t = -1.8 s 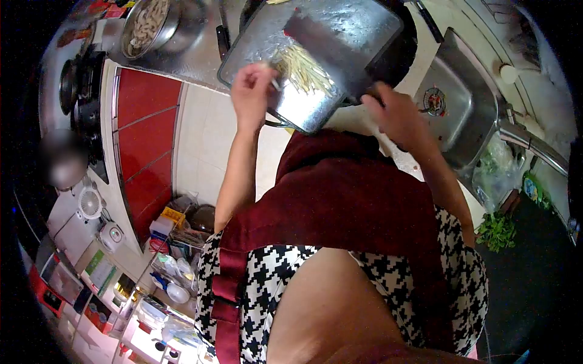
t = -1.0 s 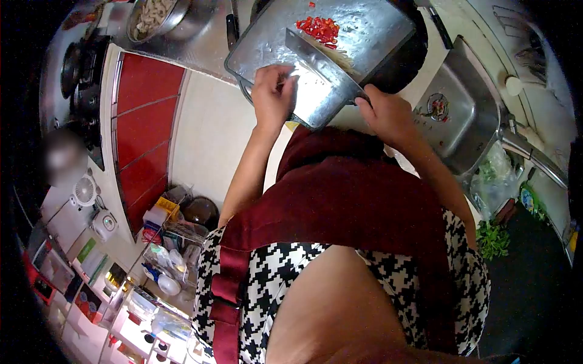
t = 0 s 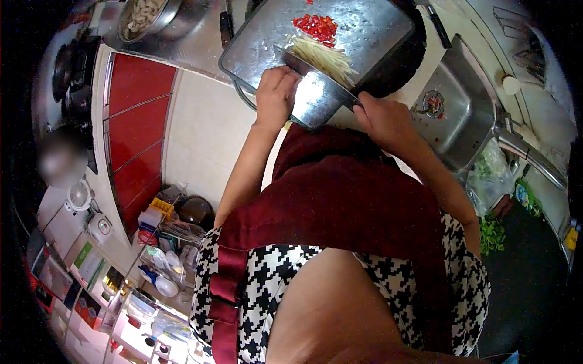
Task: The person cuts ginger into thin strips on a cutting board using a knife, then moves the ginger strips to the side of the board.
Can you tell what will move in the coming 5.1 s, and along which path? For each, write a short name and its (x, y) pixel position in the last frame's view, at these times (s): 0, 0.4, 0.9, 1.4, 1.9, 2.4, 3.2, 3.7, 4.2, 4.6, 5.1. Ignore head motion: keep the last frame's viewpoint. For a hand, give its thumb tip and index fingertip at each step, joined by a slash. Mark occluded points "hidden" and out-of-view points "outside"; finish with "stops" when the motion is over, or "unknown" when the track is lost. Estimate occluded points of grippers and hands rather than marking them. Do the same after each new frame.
steel cleaver: (316, 76) (318, 48) (359, 36) (310, 66) (318, 71) (322, 72) (349, 31) (355, 35) (355, 35) (352, 34) (299, 70)
left hand: (296, 81)/(297, 77) (302, 73)/(301, 68) (298, 49)/(298, 43) (284, 90)/(285, 85) (296, 81)/(302, 74) (296, 83)/(302, 75) (309, 68)/(312, 56) (319, 92)/(315, 62) (300, 76)/(303, 69) (304, 63)/(309, 55) (267, 78)/(268, 73)
right hand: (355, 108)/(364, 106) (356, 90)/(364, 87) (385, 86)/(393, 85) (344, 98)/(353, 95) (357, 100)/(367, 96) (361, 101)/(372, 99) (376, 68)/(382, 63) (382, 76)/(389, 72) (383, 76)/(392, 70) (381, 78)/(389, 72) (337, 101)/(349, 96)

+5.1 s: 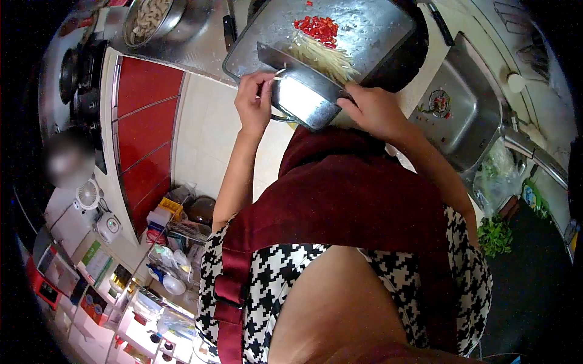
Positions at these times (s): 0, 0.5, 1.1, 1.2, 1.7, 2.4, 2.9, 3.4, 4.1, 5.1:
steel cleaver: (302, 72) (316, 60) (312, 67) (313, 66) (314, 65) (297, 53) (359, 32) (369, 33) (320, 54) (316, 66)
left hand: (270, 80)/(271, 75) (286, 81)/(291, 69) (297, 78)/(295, 73) (297, 78)/(296, 73) (297, 77)/(296, 72) (298, 77)/(296, 72) (328, 71)/(326, 48) (312, 59)/(316, 45) (256, 59)/(253, 58) (301, 77)/(300, 71)
right hand: (339, 101)/(351, 97) (353, 92)/(364, 89) (352, 96)/(363, 94) (351, 96)/(363, 94) (350, 97)/(363, 95) (331, 81)/(343, 82) (380, 68)/(387, 69) (391, 72)/(399, 74) (357, 94)/(368, 92) (353, 101)/(362, 94)

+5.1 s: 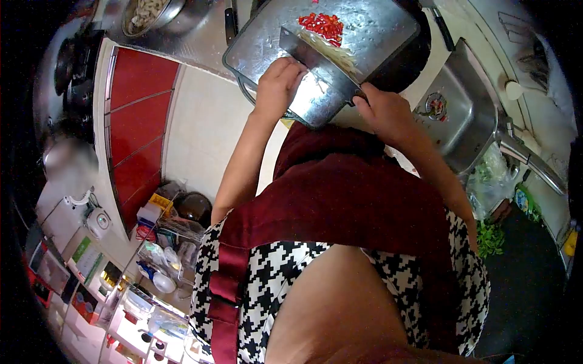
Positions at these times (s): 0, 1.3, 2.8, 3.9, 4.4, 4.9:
steel cleaver: (319, 64) (373, 35) (313, 61) (317, 44) (366, 32) (371, 33)
left hand: (303, 74)/(302, 68) (337, 50)/(338, 47) (295, 72)/(294, 67) (295, 70)/(294, 66) (340, 80)/(345, 62) (332, 76)/(292, 29)
right hand: (355, 100)/(364, 94) (394, 75)/(400, 77) (349, 98)/(359, 95) (352, 77)/(359, 77) (391, 77)/(399, 78) (395, 77)/(403, 81)

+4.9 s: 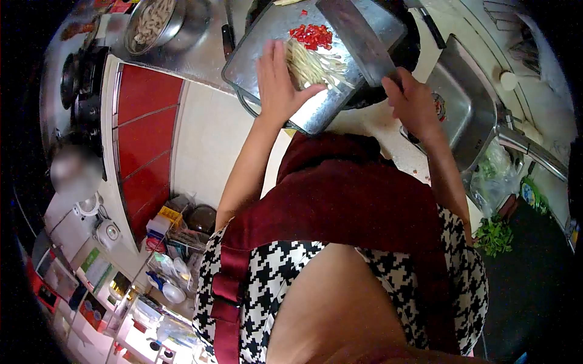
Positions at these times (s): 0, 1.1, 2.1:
steel cleaver: (357, 39) (320, 36) (310, 65)
pile of ginger strips: (315, 67) (317, 28) (317, 31)
left hand: (323, 84)/(282, 43) (249, 54)/(248, 48) (281, 47)/(285, 28)
right hand: (383, 80)/(393, 82) (371, 54)/(372, 48) (351, 98)/(353, 76)

